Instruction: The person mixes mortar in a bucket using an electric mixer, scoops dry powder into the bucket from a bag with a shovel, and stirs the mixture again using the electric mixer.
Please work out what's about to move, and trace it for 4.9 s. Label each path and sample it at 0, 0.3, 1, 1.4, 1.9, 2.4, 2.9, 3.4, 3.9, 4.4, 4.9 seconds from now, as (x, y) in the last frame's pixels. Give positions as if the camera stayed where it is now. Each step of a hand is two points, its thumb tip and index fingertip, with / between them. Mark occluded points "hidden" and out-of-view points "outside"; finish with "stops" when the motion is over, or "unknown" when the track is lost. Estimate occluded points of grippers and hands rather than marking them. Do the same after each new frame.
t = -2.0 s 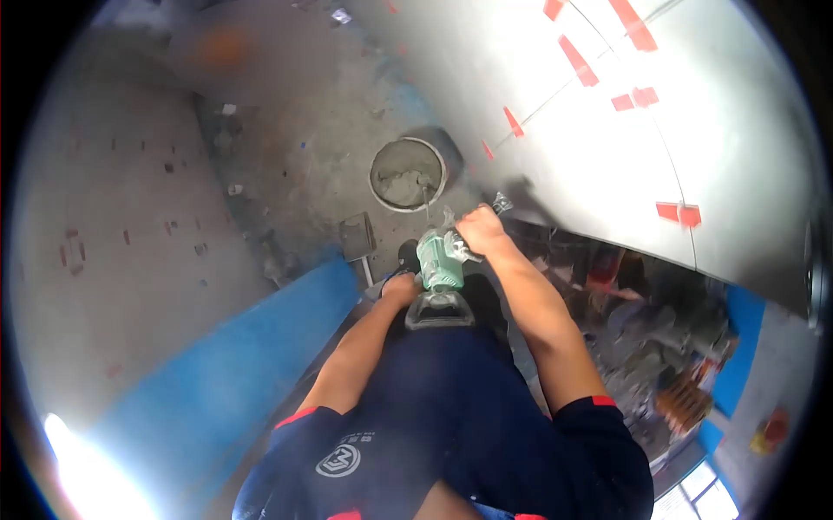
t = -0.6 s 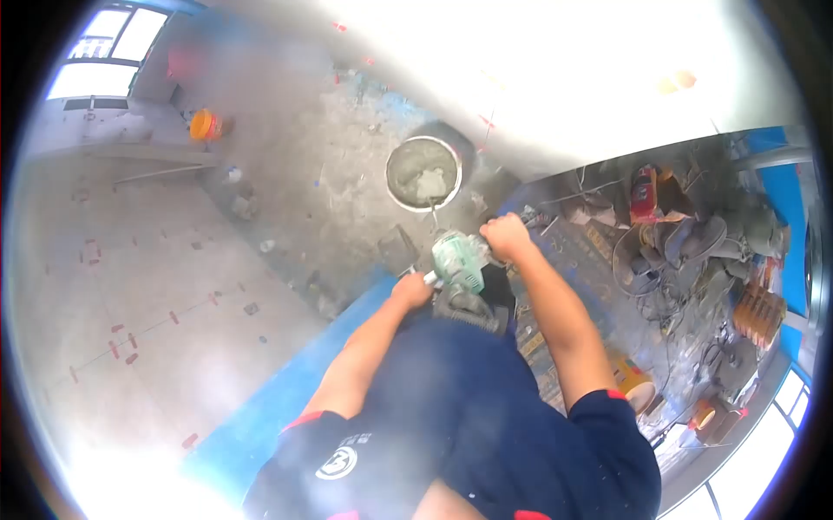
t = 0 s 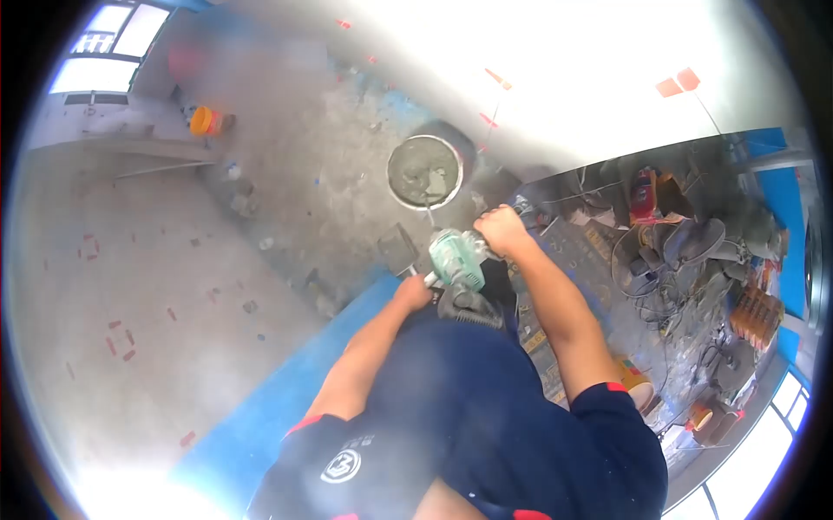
green electric mortar mixer: (456, 260) (454, 259) (453, 244) (463, 238) (475, 233) (480, 234) (477, 230) (470, 221) (469, 214) (472, 218) (475, 220)
left hand: (429, 291)/(424, 284) (429, 290)/(426, 284) (437, 279)/(429, 270) (461, 269)/(449, 273) (477, 267)/(467, 270) (496, 271)/(488, 273) (492, 259)/(486, 263) (492, 257)/(487, 260) (491, 246)/(483, 249) (483, 247)/(475, 251) (479, 251)/(473, 253)
right hand: (491, 236)/(488, 233) (491, 235)/(487, 233) (483, 209)/(482, 210) (482, 198)/(480, 199) (480, 188)/(480, 189) (468, 193)/(469, 194) (457, 194)/(460, 193) (450, 187)/(453, 187) (447, 174)/(450, 174) (455, 174)/(456, 174) (460, 178)/(461, 177)

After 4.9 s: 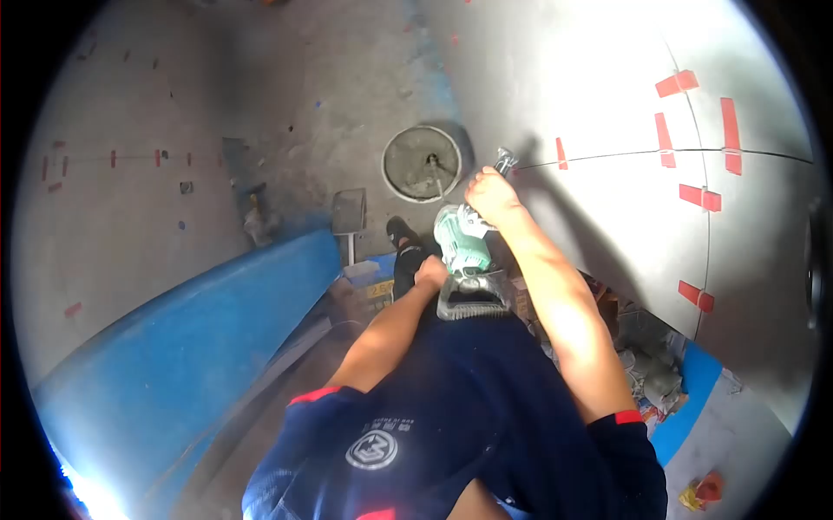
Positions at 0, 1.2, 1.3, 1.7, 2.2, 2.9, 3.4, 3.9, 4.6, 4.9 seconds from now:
green electric mortar mixer: (462, 240) (458, 245) (459, 245) (467, 251) (464, 252) (454, 241) (451, 239) (443, 233) (436, 223) (431, 217)
left hand: (445, 267)/(436, 265) (444, 269)/(438, 266) (445, 272)/(438, 268) (445, 276)/(439, 275) (435, 275)/(427, 271) (412, 259)/(409, 254) (404, 254)/(401, 248) (400, 249)/(396, 245) (393, 241)/(388, 236) (392, 242)/(385, 235)
right hand: (480, 201)/(481, 201) (478, 204)/(478, 204) (476, 205)/(477, 206) (497, 213)/(494, 214) (506, 229)/(502, 227) (499, 234)/(495, 230) (496, 239)/(491, 235) (492, 226)/(485, 221) (486, 218)/(482, 215) (481, 206)/(477, 204)

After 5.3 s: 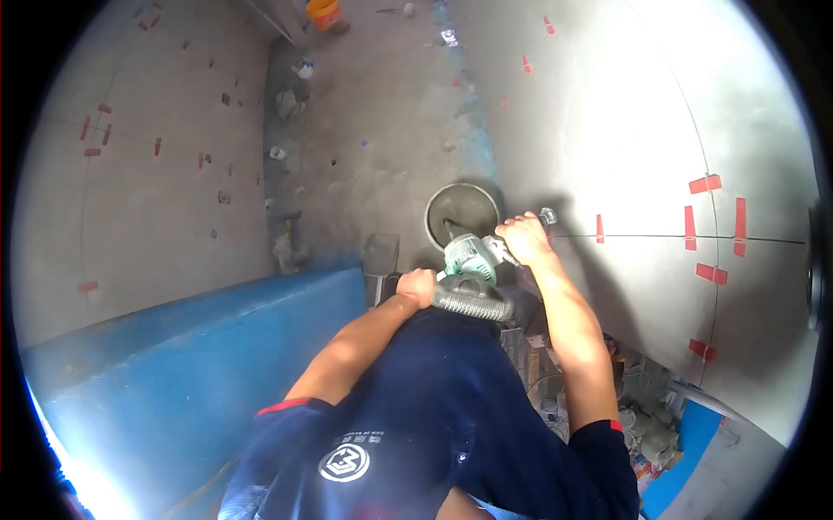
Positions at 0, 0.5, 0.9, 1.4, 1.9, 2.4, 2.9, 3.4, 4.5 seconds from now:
green electric mortar mixer: (469, 261) (459, 271) (461, 273) (466, 273) (470, 275) (468, 279) (473, 280) (504, 289) (501, 309)
left hand: (435, 287)/(429, 285) (441, 297)/(433, 297) (439, 294)/(434, 293) (441, 294)/(438, 293) (444, 296)/(441, 296) (442, 294)/(441, 292) (447, 297)/(443, 295) (472, 304)/(462, 296) (474, 312)/(466, 335)
right hand: (509, 235)/(507, 236) (484, 234)/(486, 236) (486, 235)/(486, 237) (493, 237)/(492, 235) (496, 242)/(496, 240) (494, 240)/(495, 239) (502, 247)/(502, 246) (545, 285)/(541, 280) (536, 284)/(534, 284)

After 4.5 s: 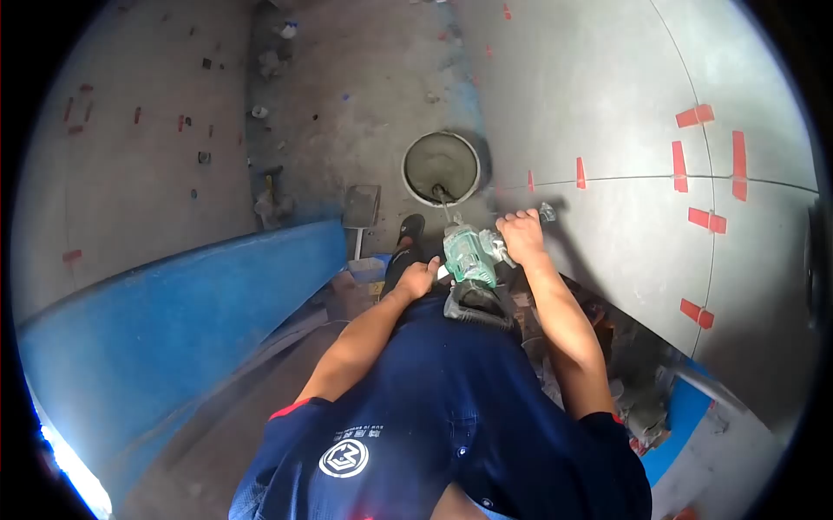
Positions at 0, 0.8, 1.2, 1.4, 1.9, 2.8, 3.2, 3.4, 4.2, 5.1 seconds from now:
green electric mortar mixer: (469, 256) (468, 262) (463, 264) (463, 264) (462, 263) (465, 260) (465, 257) (464, 254) (450, 249) (454, 237)
left hand: (438, 258)/(432, 284) (434, 259)/(425, 280) (434, 260)/(423, 277) (430, 259)/(419, 273) (429, 256)/(417, 265) (434, 246)/(422, 247) (435, 245)/(425, 245) (431, 243)/(420, 244) (429, 278)/(421, 277) (445, 267)/(438, 264)
right hand: (507, 230)/(505, 230) (511, 250)/(503, 241) (511, 255)/(502, 244) (508, 256)/(500, 247) (507, 251)/(503, 249) (505, 262)/(503, 258) (508, 258)/(506, 255) (507, 253)/(505, 251) (478, 209)/(479, 210) (472, 194)/(473, 193)

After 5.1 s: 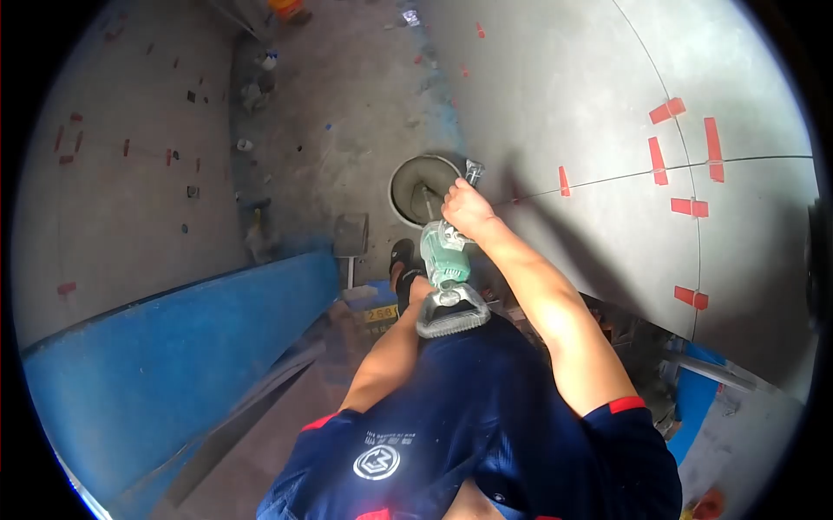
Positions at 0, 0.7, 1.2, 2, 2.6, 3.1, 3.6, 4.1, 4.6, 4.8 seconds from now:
green electric mortar mixer: (444, 256) (446, 253) (452, 252) (454, 262) (452, 263) (451, 267) (449, 268) (460, 269) (451, 271) (449, 270)
left hand: (437, 287)/(430, 284) (436, 287)/(426, 283) (443, 287)/(429, 282) (441, 292)/(430, 288) (442, 294)/(428, 289) (437, 301)/(426, 297) (438, 301)/(428, 299) (437, 302)/(431, 299) (431, 299)/(425, 300) (428, 301)/(420, 301)
right hand: (458, 211)/(458, 211) (462, 212)/(463, 211) (472, 212)/(472, 211) (477, 223)/(476, 220) (475, 223)/(474, 222) (476, 232)/(476, 232) (474, 227)/(474, 227) (490, 234)/(488, 235) (483, 234)/(481, 235) (479, 233)/(478, 233)

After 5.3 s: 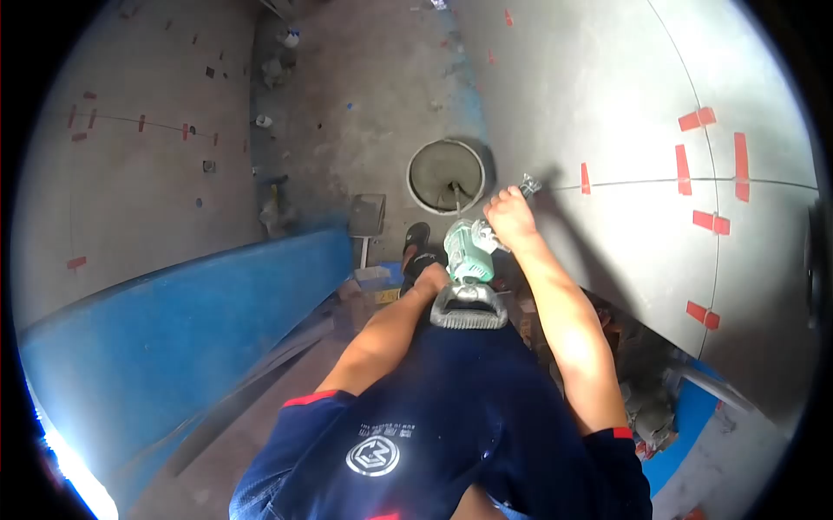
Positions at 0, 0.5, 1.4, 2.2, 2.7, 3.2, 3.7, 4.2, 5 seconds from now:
green electric mortar mixer: (469, 253) (468, 255) (471, 260) (463, 250) (461, 246) (452, 253) (449, 248) (451, 241) (457, 244)
left hand: (448, 278)/(442, 275) (443, 278)/(438, 276) (426, 249)/(427, 242) (419, 242)/(415, 238) (420, 255)/(415, 248) (425, 280)/(416, 280) (435, 279)/(430, 281) (438, 269)/(432, 270) (442, 274)/(437, 274)
right hand: (497, 217)/(495, 216) (505, 220)/(504, 220) (506, 282)/(505, 268) (501, 270)/(498, 260) (509, 243)/(507, 237) (486, 222)/(487, 222) (467, 208)/(470, 209) (470, 201)/(473, 201) (477, 206)/(480, 207)

